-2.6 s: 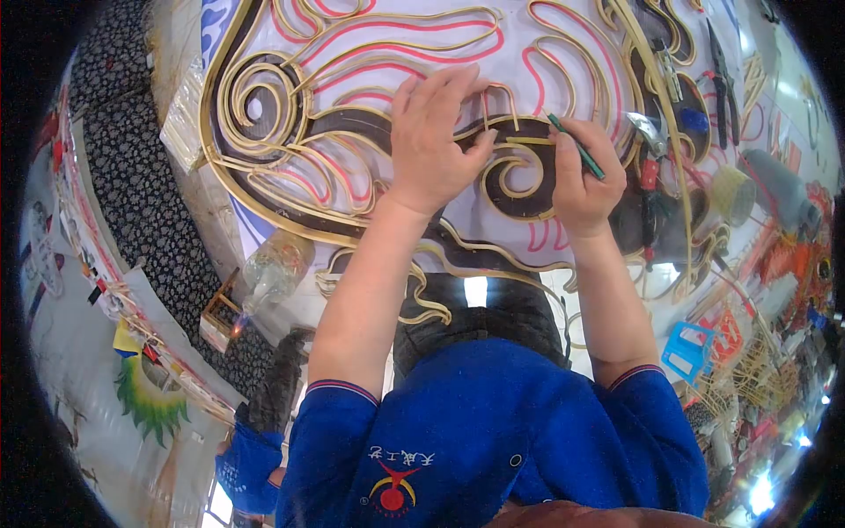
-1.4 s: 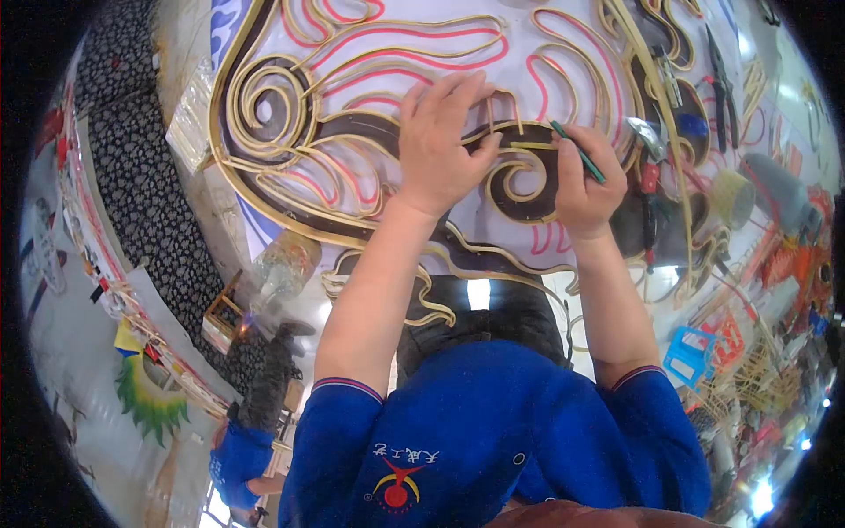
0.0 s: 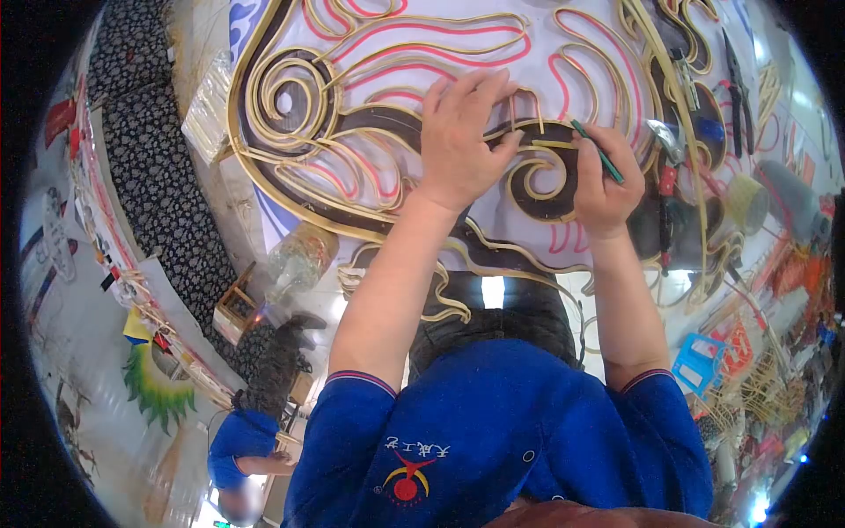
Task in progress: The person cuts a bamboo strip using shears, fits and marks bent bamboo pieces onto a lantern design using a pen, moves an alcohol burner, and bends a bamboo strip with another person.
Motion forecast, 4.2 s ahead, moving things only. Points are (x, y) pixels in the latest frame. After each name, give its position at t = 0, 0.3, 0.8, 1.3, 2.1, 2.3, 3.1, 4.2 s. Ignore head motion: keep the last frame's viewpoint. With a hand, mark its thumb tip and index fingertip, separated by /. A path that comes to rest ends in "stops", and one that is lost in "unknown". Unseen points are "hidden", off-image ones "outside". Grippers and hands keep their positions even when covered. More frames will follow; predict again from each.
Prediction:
green pen: (598, 152) (598, 151) (591, 158) (562, 147) (561, 148) (560, 148) (564, 146) (623, 278)
small bent bamboo piece: (526, 95) (525, 95) (494, 78) (493, 78) (494, 77) hidden hidden (532, 112)
left hand: (516, 133)/(504, 72) (514, 133)/(504, 72) (492, 114)/(462, 60) (490, 110)/(472, 63) (490, 111)/(476, 65) unknown
right hand: (586, 143)/(586, 130) (585, 142)/(585, 128) (563, 143)/(560, 132) (537, 140)/(536, 133) unknown

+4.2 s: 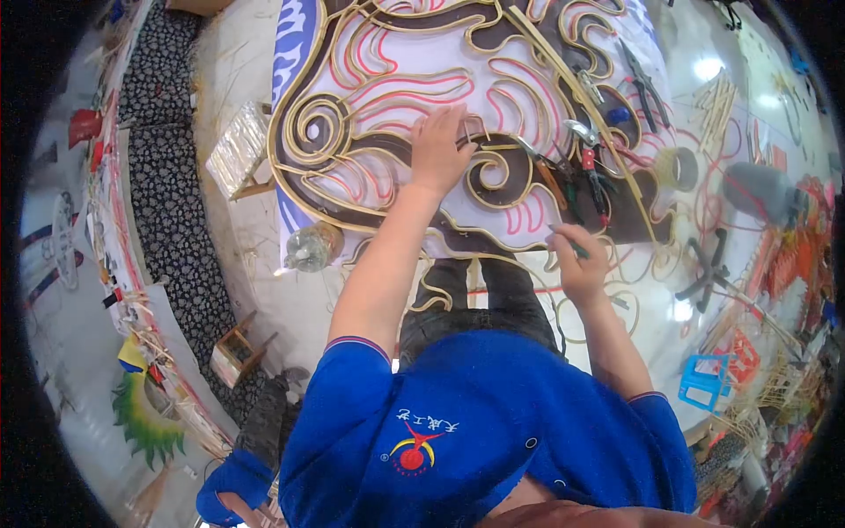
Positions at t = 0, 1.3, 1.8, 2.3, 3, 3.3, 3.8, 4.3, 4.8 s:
green pen: (572, 243) (443, 191) stops
glass alcohol burner: (313, 247) (313, 247) (313, 247) (313, 247) (308, 249) (309, 248) (300, 248) (367, 107) (439, 83)
left hand: (471, 144)/(462, 107) (363, 363)/(366, 362) (365, 364)/(363, 362) (338, 322)/(334, 314) (329, 278)/(285, 251) (331, 269)/(285, 242) (319, 262)/(279, 240) (393, 132)/(355, 94) (459, 109)/(427, 76)
right hand: (558, 238)/(554, 229) (477, 130)/(490, 110) (481, 120)/(489, 112) (513, 307)/(513, 299) (522, 340)/(524, 330) (527, 341)/(530, 332) (534, 336)/(537, 328) (571, 332)/(574, 323) (586, 310)/(588, 301)

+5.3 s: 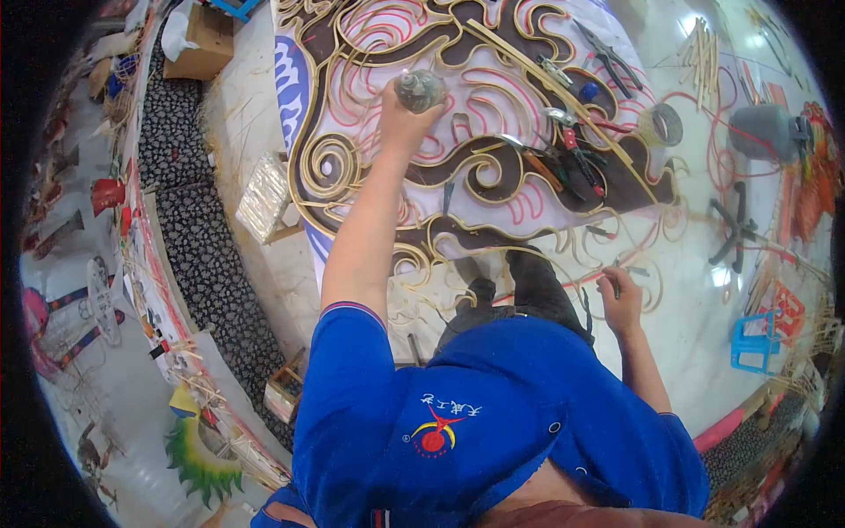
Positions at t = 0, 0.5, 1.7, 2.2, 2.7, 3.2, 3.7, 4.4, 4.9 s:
small bent bamboo piece: (461, 124) (461, 124) (461, 124) (459, 133) (432, 231) (420, 285) hidden hidden (323, 339)
long straight bamboo strip: (578, 106) (578, 106) (578, 106) (578, 106) (576, 104) (566, 86) (495, 257) (406, 295) (385, 324)
left hand: (444, 105)/(414, 83) (443, 132)/(435, 129) (456, 138)/(446, 142) (459, 140)/(444, 151) (436, 240)/(433, 247) (423, 298)/(423, 298) (413, 328)/(419, 317) (351, 328)/(363, 321) (312, 350)/(319, 346)
right hand: (604, 280)/(604, 272) (593, 281)/(594, 272) (599, 289)/(601, 281) (598, 285)/(599, 279) (655, 193)/(658, 180) (640, 173)/(642, 164) (592, 322)/(589, 330) (523, 347)/(525, 336) (513, 188)/(510, 173)

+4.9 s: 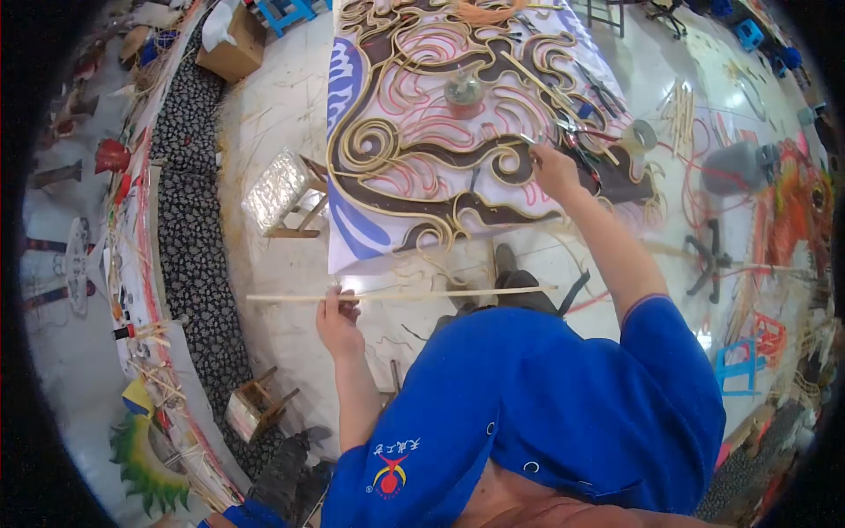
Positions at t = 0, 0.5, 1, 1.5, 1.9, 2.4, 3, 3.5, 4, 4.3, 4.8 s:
long straight bamboo strip: (399, 296) (411, 307) (405, 307) (418, 288) (422, 269) (435, 274) (459, 273) (472, 248) stops
left hand: (331, 290)/(339, 289) (339, 299)/(344, 298) (333, 299)/(338, 297) (349, 273)/(357, 271) (352, 263)/(360, 260) (388, 266)/(394, 263) (429, 258)/(433, 256) (436, 235)/(443, 235) (349, 352)/(438, 368) (639, 525)/(602, 521) (721, 478)/(652, 502)
right hand: (534, 163)/(531, 152) (518, 146)/(513, 141) (527, 144)/(522, 138) (544, 284)/(545, 277) (586, 296)/(590, 284) (573, 307)/(574, 295) (592, 298)/(593, 293) (600, 289)/(601, 288) (598, 281)/(599, 281) stops

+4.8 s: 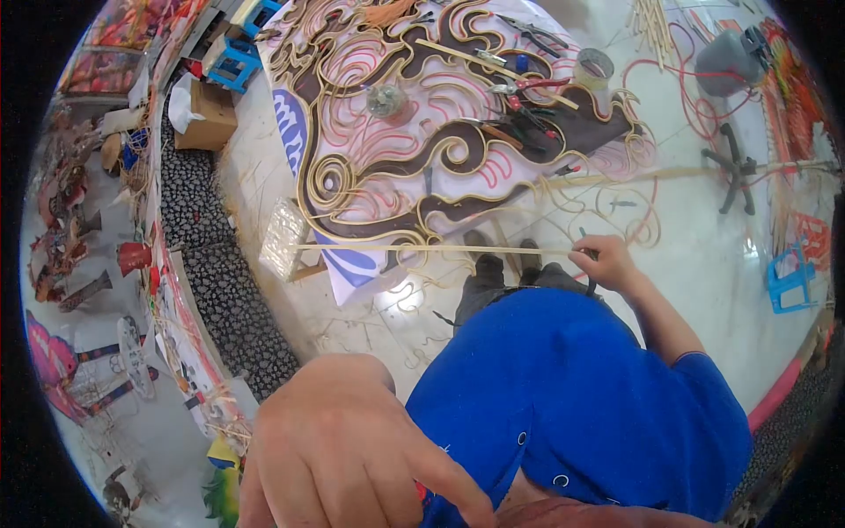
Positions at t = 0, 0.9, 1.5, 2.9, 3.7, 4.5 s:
long straight bamboo strip: (437, 248) (433, 238) (419, 253) (421, 248) (364, 240) (351, 251)
left hand: outside (432, 268)/(438, 268) (430, 259)/(438, 249) outside (166, 427)/(254, 464) (198, 405)/(304, 444)
right hand: (574, 256)/(577, 253) (576, 254)/(580, 252) (566, 256)/(570, 252) (562, 257)/(565, 252) (497, 275)/(500, 271) (454, 260)/(463, 246)

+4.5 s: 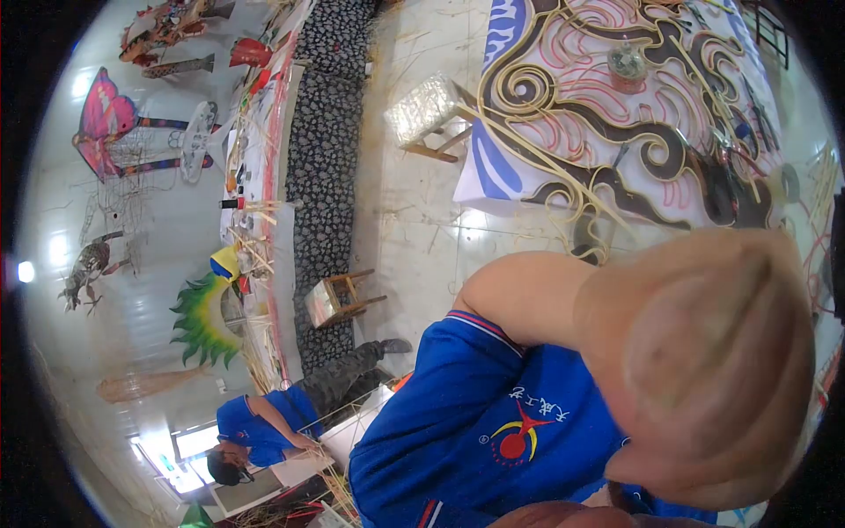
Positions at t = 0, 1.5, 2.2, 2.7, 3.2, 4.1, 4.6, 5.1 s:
long straight bamboo strip: (554, 169) (605, 210) (603, 214) (600, 212) (591, 213) (595, 214) (593, 214) (590, 200)
left hand: (630, 306)/(644, 411) (607, 212)/(614, 207) (608, 211)/(611, 212) (605, 217)/(609, 213) unknown
right hand: (647, 251)/(652, 243) (695, 312)/(696, 311) unknown

